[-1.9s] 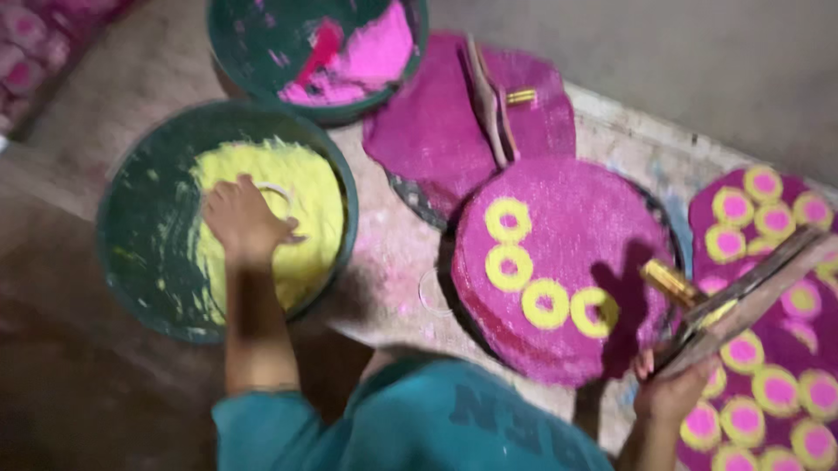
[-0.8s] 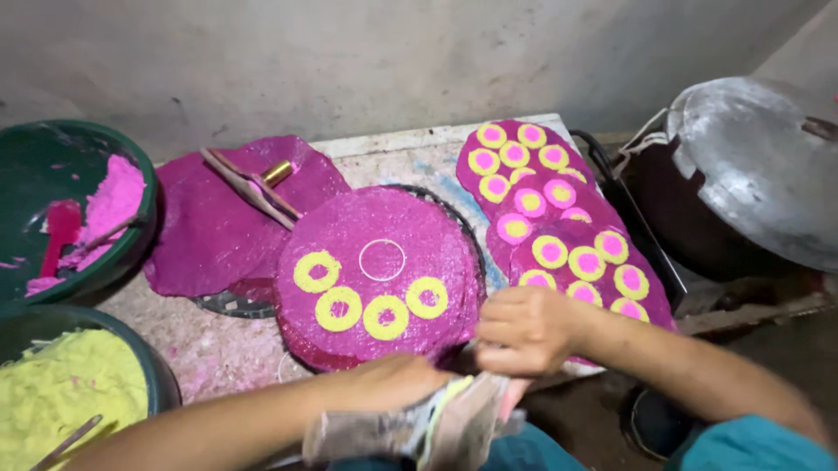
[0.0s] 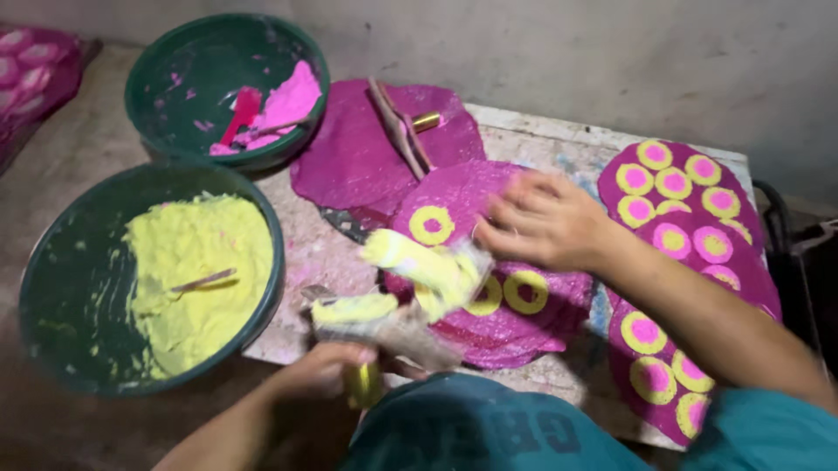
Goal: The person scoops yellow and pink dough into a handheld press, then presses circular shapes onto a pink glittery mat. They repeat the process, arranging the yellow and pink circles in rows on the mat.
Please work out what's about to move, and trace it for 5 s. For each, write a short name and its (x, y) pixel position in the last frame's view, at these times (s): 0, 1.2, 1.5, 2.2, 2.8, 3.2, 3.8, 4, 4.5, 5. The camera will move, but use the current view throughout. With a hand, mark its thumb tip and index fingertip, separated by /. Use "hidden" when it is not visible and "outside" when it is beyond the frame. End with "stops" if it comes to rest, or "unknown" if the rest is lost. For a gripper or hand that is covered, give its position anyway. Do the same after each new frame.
wooden press half with brass barrel: (360, 327) (25, 400) (38, 386) (58, 399) (71, 399) (51, 398) (52, 386) (49, 387) (22, 400) (39, 371)
wooden press half with white plunger: (445, 277) (1, 310) (24, 308) (37, 326) (45, 323) (8, 327) (19, 320) (6, 327) outside (22, 297)
white plastic ring mold: hidden (346, 212) (279, 244) (139, 310) (192, 228) (196, 231) (173, 210) (218, 234) (401, 221) (377, 238)
wooden spatula with yellow dough: (204, 281) (204, 281) (204, 281) (204, 281) (204, 281) (204, 281) (204, 281) (204, 281) (204, 281) (170, 304)
yellow dough ring: (431, 225) (348, 189) hidden hidden hidden hidden hidden hidden hidden hidden
left hand: (367, 355)/(402, 357) (75, 393)/(70, 383) (86, 377)/(80, 367) (105, 386)/(101, 371) (120, 388)/(117, 371) (103, 382)/(88, 370) (113, 365)/(94, 353) (116, 348)/(98, 336) (122, 351)/(102, 337) (93, 352)/(58, 337)
right hand: (499, 232)/(483, 222) (358, 190)/(354, 183) (189, 265)/(153, 252) (162, 325)/(163, 321) (214, 233)/(216, 245) (220, 257)/(196, 249) (188, 263)/(185, 254) (234, 262)/(228, 255) (402, 237)/(388, 219) (182, 297)/(195, 292)

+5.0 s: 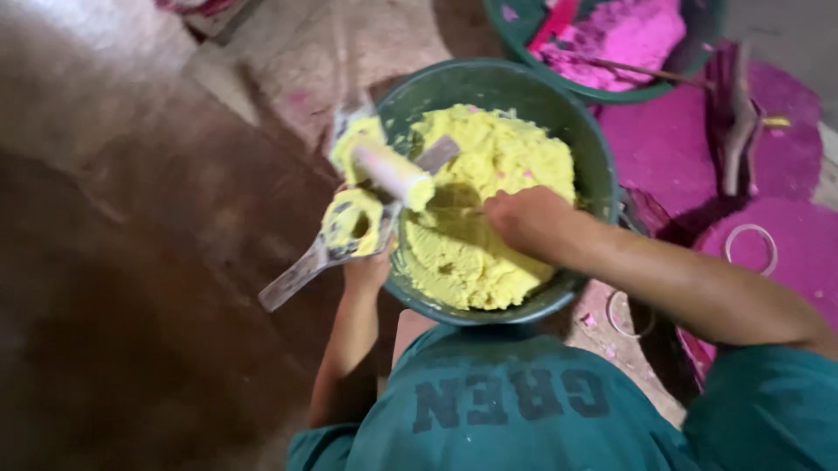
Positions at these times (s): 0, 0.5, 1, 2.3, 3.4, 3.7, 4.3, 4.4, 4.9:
wooden press half with brass barrel: (354, 225) (364, 230) (347, 211) (389, 215) (390, 166) (382, 152) (371, 141) (350, 136) (603, 291)
wooden press half with white plunger: (360, 147) (371, 150) (363, 132) (419, 146) (376, 39) (380, 46) (393, 50) (347, 30) outside
wooden spatula with yellow dough: (469, 211) (472, 235) (476, 260) (482, 235) (477, 142) (442, 185) (504, 192) (480, 237) (491, 239)
left hand: (392, 226)/(379, 202) (399, 223)/(372, 195) (385, 200)/(355, 162) (404, 207)/(393, 160) (415, 174)/(387, 118) (408, 148)/(354, 74) (396, 141)/(375, 99) (388, 143)/(382, 120) (620, 339)/(628, 301)
right hand: (495, 215)/(499, 211) (463, 214)/(463, 211) (506, 270)/(491, 266) (552, 276)/(531, 247) (510, 197)/(500, 172) (469, 229)/(463, 198) (540, 227)/(512, 219) (534, 259)/(508, 243) outside

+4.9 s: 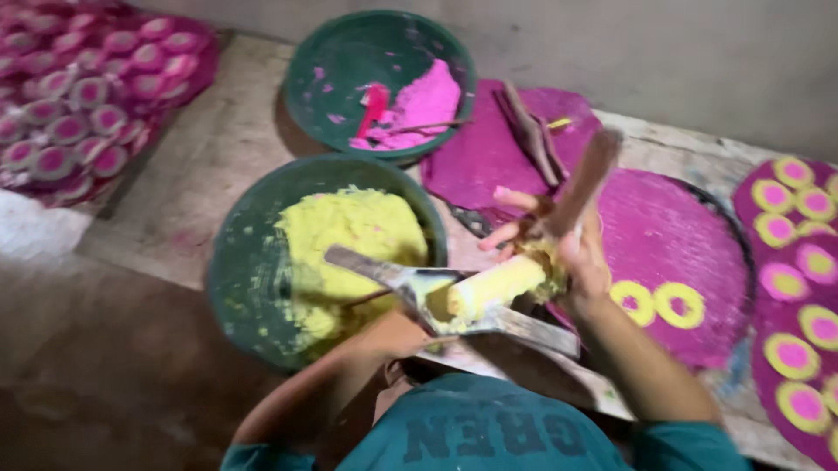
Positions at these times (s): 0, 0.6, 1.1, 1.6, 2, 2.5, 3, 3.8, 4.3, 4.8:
wooden press half with brass barrel: (443, 301) (632, 362) (677, 307) (752, 307) (739, 282) (611, 279) (600, 254) (583, 244) (682, 268) (736, 253)
wooden press half with white plunger: (543, 255) (739, 363) (724, 338) (826, 331) (812, 307) (666, 265) (627, 243) (605, 237) (735, 271) (797, 264)
white plastic ring mold: (573, 232) (573, 232) (573, 232) (573, 232) (587, 260) (587, 246) (587, 246) (587, 246) (582, 248) (586, 220)
round tray with pink glittery mat: (648, 268) (648, 268) (604, 272) (634, 264) (637, 251) stops
left hand: (467, 336)/(467, 302) (655, 384)/(656, 361) (530, 222)/(519, 209) (564, 291)/(543, 236) (581, 295)/(580, 233) (565, 173)/(618, 155) (540, 176)/(553, 178) (530, 168)/(541, 174) (589, 252)/(591, 212) (581, 260)/(580, 202)
right hand: (557, 248)/(518, 193) (740, 393)/(770, 304) (707, 421)/(693, 377) (739, 382)/(728, 350) (729, 369)/(720, 333) (704, 318)/(659, 343) (666, 267)/(660, 301) (631, 261)/(621, 280) (761, 293)/(727, 321) (830, 299)/(740, 287)

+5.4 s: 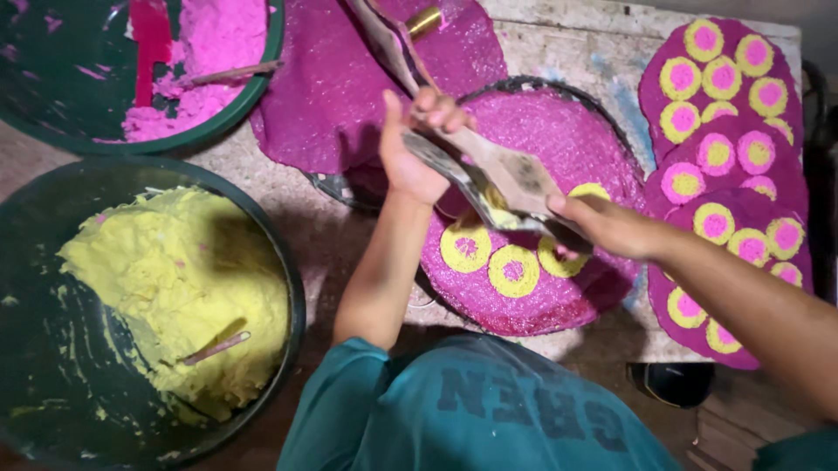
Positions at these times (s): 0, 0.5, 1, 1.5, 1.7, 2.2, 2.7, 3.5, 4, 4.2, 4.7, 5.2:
wooden press half with brass barrel: (487, 203) (470, 182) (440, 178) (563, 156) (639, 189) (675, 310) (705, 333) (688, 323) (669, 329) (623, 319) (507, 319) outside
wooden press half with white plunger: (520, 179) (489, 162) (451, 160) (597, 144) (680, 190) (700, 256) hidden hidden hidden hidden (560, 299) outside
white plastic ring mold: (452, 195) (449, 187) (449, 187) (455, 190) (458, 192) (499, 215) stops
left hand: (380, 93)/(425, 108) (365, 95)/(391, 118) (331, 86)/(358, 113) (472, 160)/(457, 130) (480, 218)/(446, 157) (522, 249)/(511, 177) outside outside outside outside outside/(344, 448) outside
right hand: (555, 197)/(549, 239) (518, 178)/(534, 199) (485, 176)/(494, 192) (636, 175)/(611, 201) (699, 233)/(616, 257) (659, 347)/(642, 391) (701, 362)/(685, 444) (688, 351)/(676, 432) (674, 350)/(659, 440) (625, 349)/(618, 434) (588, 391)/(520, 342) outside

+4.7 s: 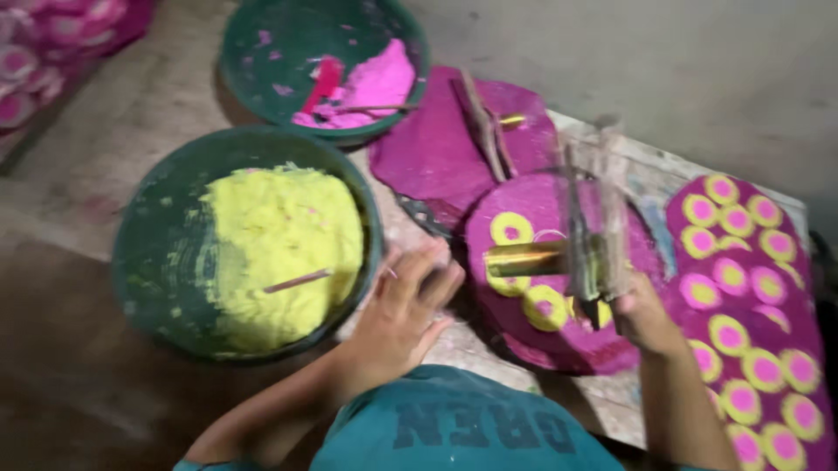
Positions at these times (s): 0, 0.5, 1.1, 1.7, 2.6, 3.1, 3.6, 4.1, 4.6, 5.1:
wooden press half with brass barrel: (570, 255) (261, 389) (141, 322) (248, 311) (110, 316) (107, 301) (198, 292) (213, 287) (188, 287) (168, 287)
wooden press half with white plunger: (611, 242) (298, 414) (324, 301) (312, 254) (92, 231) (88, 223) (229, 214) (245, 218) (214, 216) (176, 208)
wooden spatula with yellow dough: (297, 281) (297, 281) (297, 281) (280, 275) (255, 264) (286, 297) (303, 237) (279, 269) (259, 276) (241, 272)
left hand: (450, 323)/(460, 269) (270, 416)/(302, 374) (156, 362)/(203, 318) (269, 338)/(277, 333) (143, 286)/(97, 266) (140, 276)/(89, 256) (238, 279)/(203, 231) (252, 285)/(242, 244) (224, 282)/(202, 230) (205, 255)/(182, 226)
right hand: (624, 294)/(570, 291) (333, 413)/(326, 346) (359, 279)/(347, 259) (319, 274)/(273, 304) (268, 268)/(268, 264) (300, 301)/(284, 301) (323, 234)/(318, 228) (343, 278)/(303, 256) (319, 284)/(300, 273) (292, 281)/(267, 260)

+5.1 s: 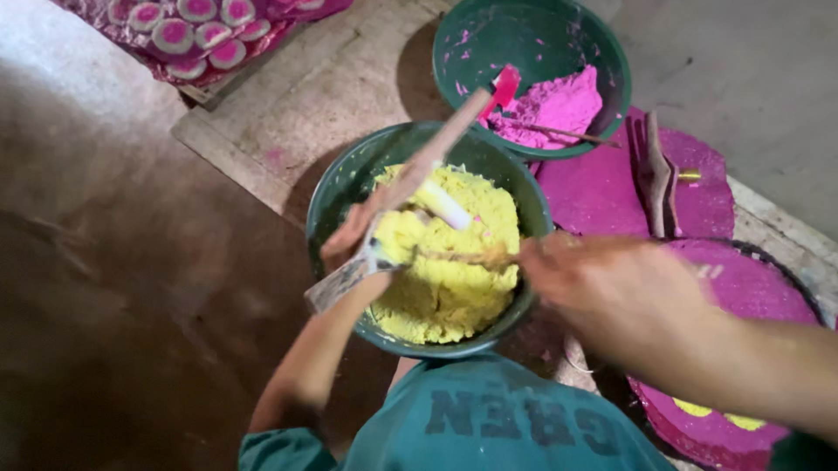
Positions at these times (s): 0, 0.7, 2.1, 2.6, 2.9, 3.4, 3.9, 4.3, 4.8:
wooden press half with brass barrel: (386, 249) (372, 232) (378, 217) (390, 212) (618, 317) (759, 437) outside (820, 371) outside
wooden press half with white plunger: (412, 181) (391, 153) (426, 133) (412, 121) (762, 286) outside outside outside outside
wooden spatula with yellow dough: (478, 258) (460, 192) (509, 153) (478, 242) stops
left hand: (424, 229)/(410, 197) (406, 220)/(388, 182) (408, 249)/(413, 218) (415, 229)/(420, 207) (628, 356)/(653, 326) outside/(788, 452) outside (833, 425)/outside (720, 344)/(735, 339)
right hand: (548, 285)/(525, 257) (528, 249)/(506, 203) (560, 172)/(548, 145) (496, 253)/(483, 209) outside/(720, 204) outside outside outside/(837, 452) outside

